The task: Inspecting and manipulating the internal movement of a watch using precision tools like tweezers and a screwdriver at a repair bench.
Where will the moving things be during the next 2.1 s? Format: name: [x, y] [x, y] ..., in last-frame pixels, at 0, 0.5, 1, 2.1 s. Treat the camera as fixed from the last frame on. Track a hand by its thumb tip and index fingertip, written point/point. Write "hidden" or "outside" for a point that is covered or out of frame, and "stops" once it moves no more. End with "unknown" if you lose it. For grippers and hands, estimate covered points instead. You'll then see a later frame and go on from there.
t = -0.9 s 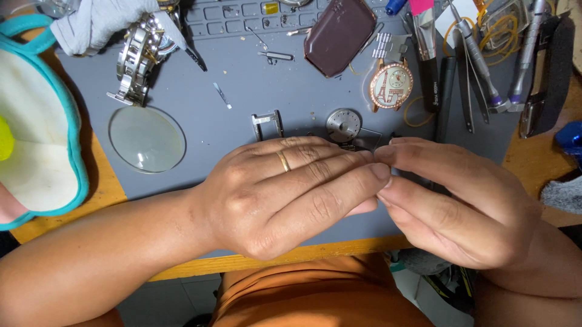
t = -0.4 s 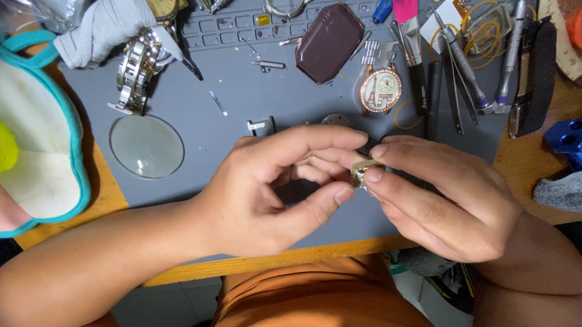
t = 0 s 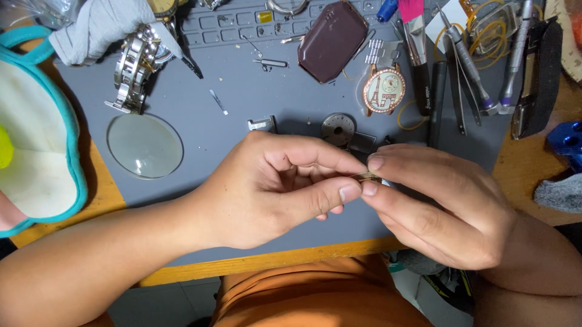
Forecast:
small metal watch movement: [369, 179] [364, 185] [365, 186] [362, 194]
left hand: [349, 196]/[368, 174] [350, 193]/[362, 186] [348, 191]/[361, 187] [345, 197]/[360, 194]
right hand: [374, 199]/[371, 181] [366, 200]/[371, 185] [375, 201]/[369, 190] [375, 211]/[370, 196]

